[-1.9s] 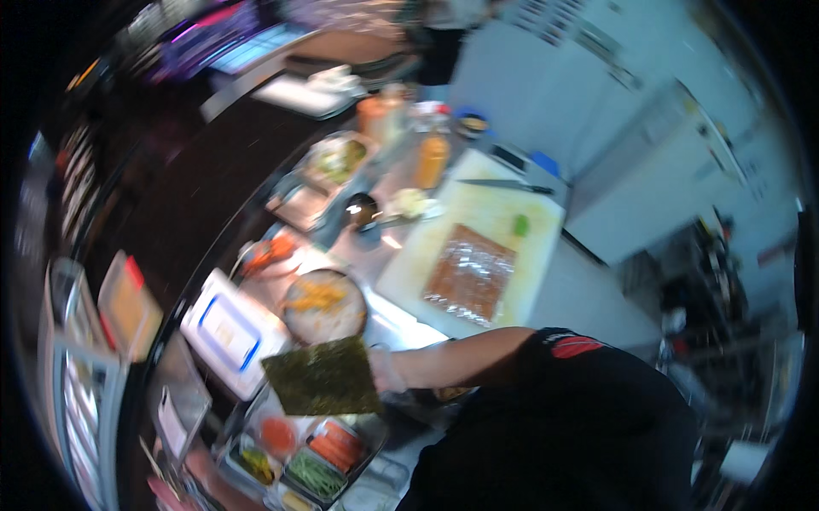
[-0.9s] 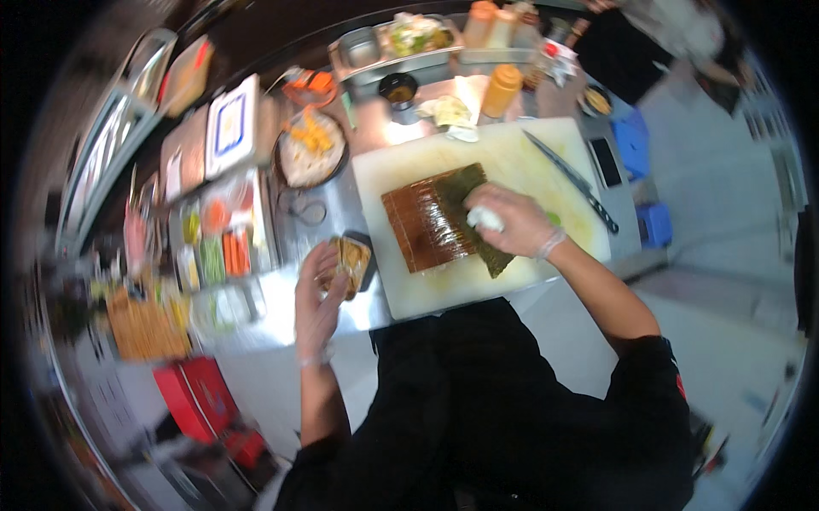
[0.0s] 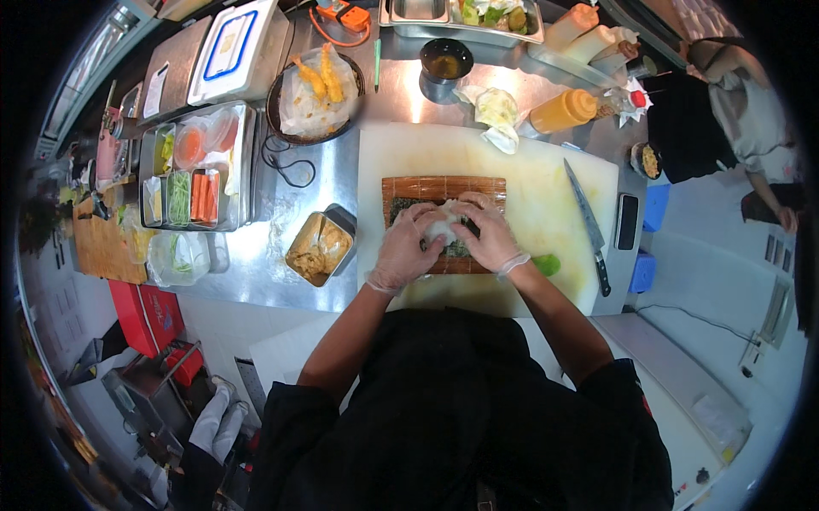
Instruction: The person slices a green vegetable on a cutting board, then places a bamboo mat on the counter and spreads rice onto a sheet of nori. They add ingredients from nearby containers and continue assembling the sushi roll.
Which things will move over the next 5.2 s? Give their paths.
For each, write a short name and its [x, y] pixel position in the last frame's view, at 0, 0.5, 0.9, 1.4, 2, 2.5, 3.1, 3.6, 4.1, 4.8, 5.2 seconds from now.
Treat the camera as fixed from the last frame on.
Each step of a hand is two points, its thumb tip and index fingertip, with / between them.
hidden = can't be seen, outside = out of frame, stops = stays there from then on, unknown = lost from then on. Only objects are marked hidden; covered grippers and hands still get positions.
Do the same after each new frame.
dark green nori sheet: [442, 230] [442, 234] [431, 235] [424, 229] [426, 230] [444, 236] [442, 233] [441, 231] [451, 230] [441, 227] [441, 227]
white sushi rice: [442, 229] [443, 231] [438, 234] [425, 233] [421, 228] [433, 237] [434, 234] [437, 230] [455, 230] [440, 221] [444, 223]
left hand: [442, 237]/[439, 217] [435, 243]/[431, 229] [419, 242]/[416, 234] [405, 232]/[405, 229] [406, 219]/[405, 214] [417, 242]/[411, 231] [416, 233]/[411, 223] [413, 225]/[408, 217] [439, 225]/[438, 218] [457, 251]/[453, 240] [450, 252]/[448, 240]
right hand: [456, 228]/[455, 205] [447, 237]/[453, 226] [448, 230]/[454, 219] [426, 230]/[427, 226] [428, 218]/[429, 212] [422, 221]/[422, 215] [428, 220]/[430, 213] [453, 219]/[455, 210] [470, 218]/[474, 211] [468, 244]/[469, 237] [478, 242]/[479, 233]

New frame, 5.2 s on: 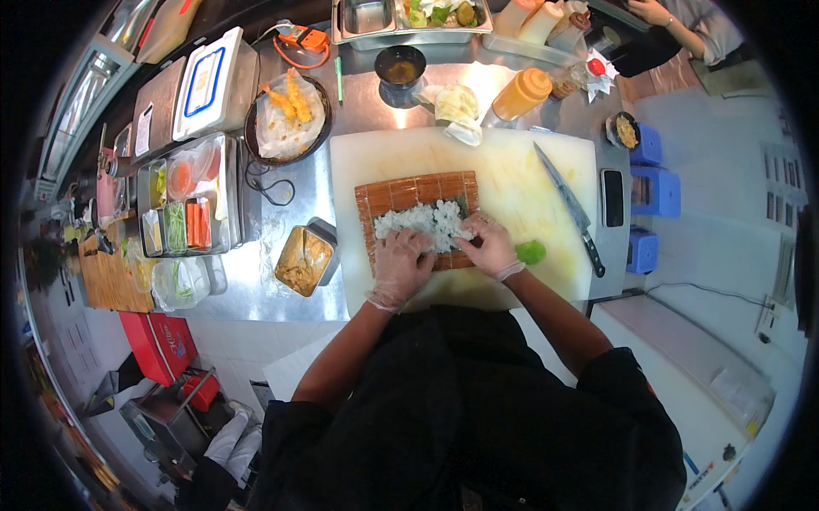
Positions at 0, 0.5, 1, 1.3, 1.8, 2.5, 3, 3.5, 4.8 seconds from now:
white sushi rice: [424, 225] [424, 226] [429, 231] [434, 232] [430, 229] [437, 227] [411, 233] [410, 239] [434, 231]
left hand: [433, 252]/[430, 241] [441, 238]/[436, 230] [425, 231]/[419, 225] [431, 227]/[422, 223] [448, 223]/[449, 216] [434, 215]/[431, 204] [397, 231]/[389, 219] [391, 227]/[386, 223] [418, 219]/[415, 214]
right hand: [460, 239]/[460, 230] [459, 238]/[460, 228] [442, 226]/[438, 211] [447, 217]/[451, 211] [460, 207]/[461, 199] [459, 204]/[462, 200] [421, 231]/[417, 220] [404, 225]/[393, 221] [432, 213]/[436, 208]

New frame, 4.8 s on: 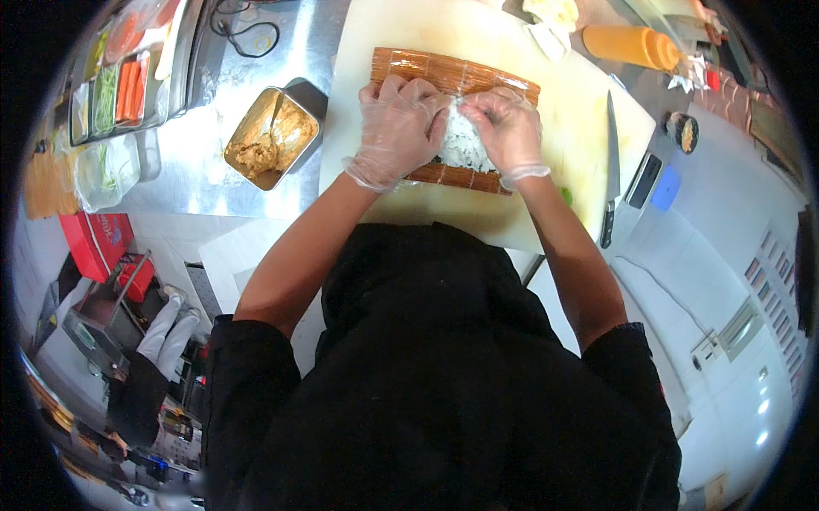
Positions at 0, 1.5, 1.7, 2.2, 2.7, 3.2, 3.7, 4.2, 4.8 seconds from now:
white sushi rice: [458, 134] [469, 135] [466, 137] [450, 121] [446, 117] [455, 124] stops
left hand: [443, 112]/[441, 105] [463, 116]/[462, 109] [462, 114]/[462, 106] [443, 157]/[447, 146] [412, 158]/[412, 146] [393, 144]/[387, 137] [396, 153]/[396, 141] [397, 135]/[391, 120] [394, 133]/[397, 118]
right hand: [464, 111]/[469, 107] [490, 117]/[490, 109] [483, 116]/[484, 108] [472, 155]/[466, 140] [445, 156]/[439, 138] [404, 135]/[406, 131] [407, 134]/[402, 129] [419, 133]/[412, 121] [434, 151]/[434, 141]

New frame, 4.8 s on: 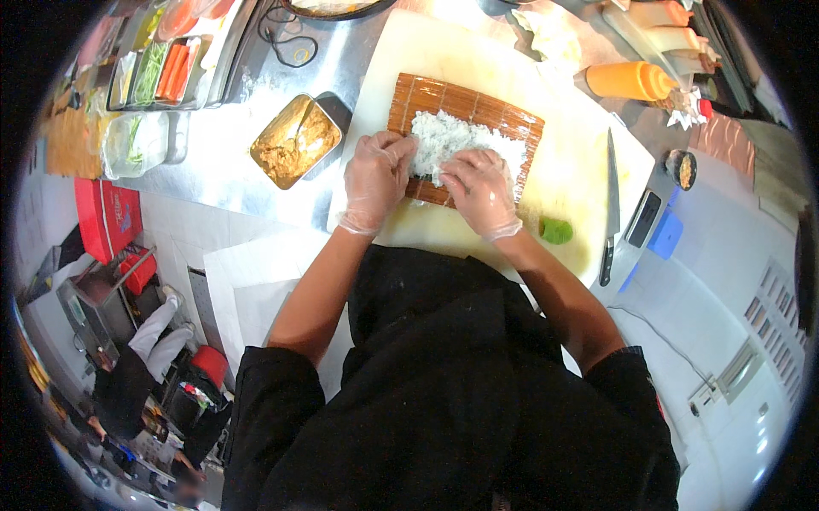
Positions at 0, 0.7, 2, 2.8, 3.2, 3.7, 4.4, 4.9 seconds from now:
left hand: [408, 156]/[413, 142] [414, 187]/[420, 179] [461, 183]/[470, 175] [476, 181]/[480, 173] [478, 195]/[489, 186] [477, 185]/[479, 177] [449, 188]/[459, 182] [452, 185]/[446, 174]
right hand: [444, 177]/[445, 168] [435, 183]/[431, 171] [483, 210]/[477, 182] [502, 204]/[499, 188] [496, 211]/[493, 201] [494, 180]/[501, 170] [478, 196]/[483, 181] [476, 190]/[478, 178]

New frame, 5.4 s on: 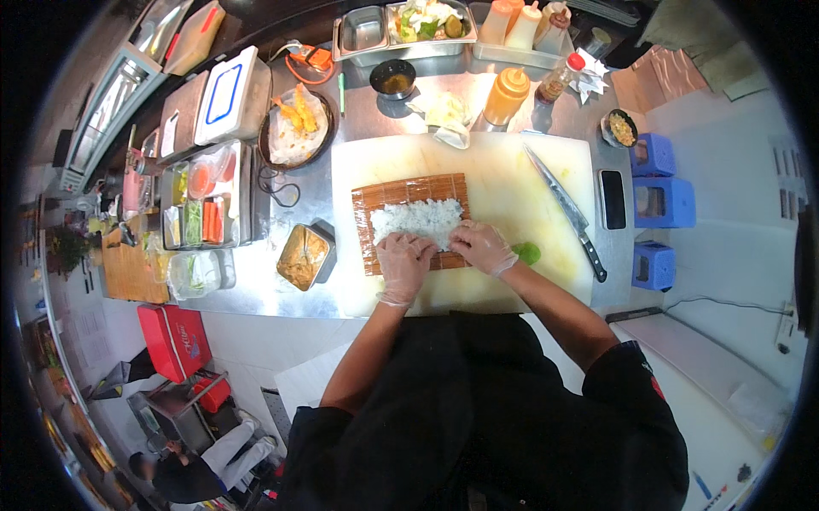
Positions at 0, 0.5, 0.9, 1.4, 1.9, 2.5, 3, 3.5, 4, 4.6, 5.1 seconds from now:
white sushi rice: [416, 224] [417, 227] [417, 229] [414, 229] [414, 229] [398, 231] [407, 234] [414, 225] [507, 64] [456, 158] [404, 252]
plastic-wrapped bamboo sushi mat: [412, 224] [412, 224] [412, 224] [415, 222] [408, 223] [398, 226] [407, 231] [414, 224] [499, 73] [452, 165] [399, 248]
left hand: [432, 248]/[429, 244] [402, 235]/[401, 225] [404, 249]/[406, 234] [378, 232]/[359, 212] [371, 203]/[367, 182] [353, 207]/[354, 195] [367, 209]/[369, 208] [362, 196]/[369, 200] [415, 24]/[430, 16] [380, 134]/[387, 126] [377, 262]/[358, 235]
right hand: [454, 243]/[452, 238] [444, 231]/[446, 230] [448, 228]/[452, 218] [460, 207]/[475, 206] [446, 244]/[457, 228] [438, 254]/[454, 231] [445, 248]/[458, 227] [455, 243]/[457, 212] [570, 111]/[566, 85] [509, 191]/[510, 155] [461, 279]/[470, 254]

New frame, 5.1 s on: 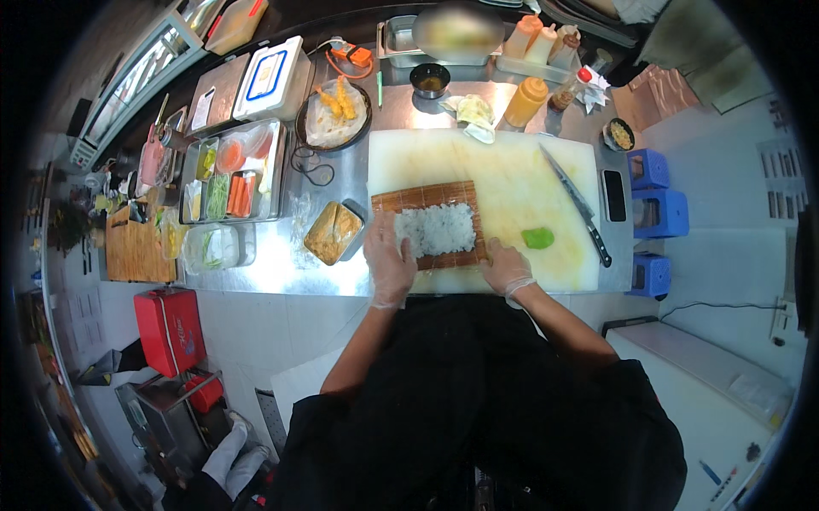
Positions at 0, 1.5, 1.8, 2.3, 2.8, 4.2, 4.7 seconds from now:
left hand: [405, 239]/[391, 212] [433, 254]/[438, 240] [430, 258]/[432, 243] [441, 245]/[441, 233] [436, 264]/[435, 235] [423, 269]/[411, 230] [432, 270]/[414, 225]
right hand: [481, 262]/[489, 240] [459, 225]/[459, 218] [470, 224]/[471, 219] [452, 238]/[451, 234] [456, 248]/[453, 230] [422, 265]/[413, 228] [427, 273]/[430, 224]

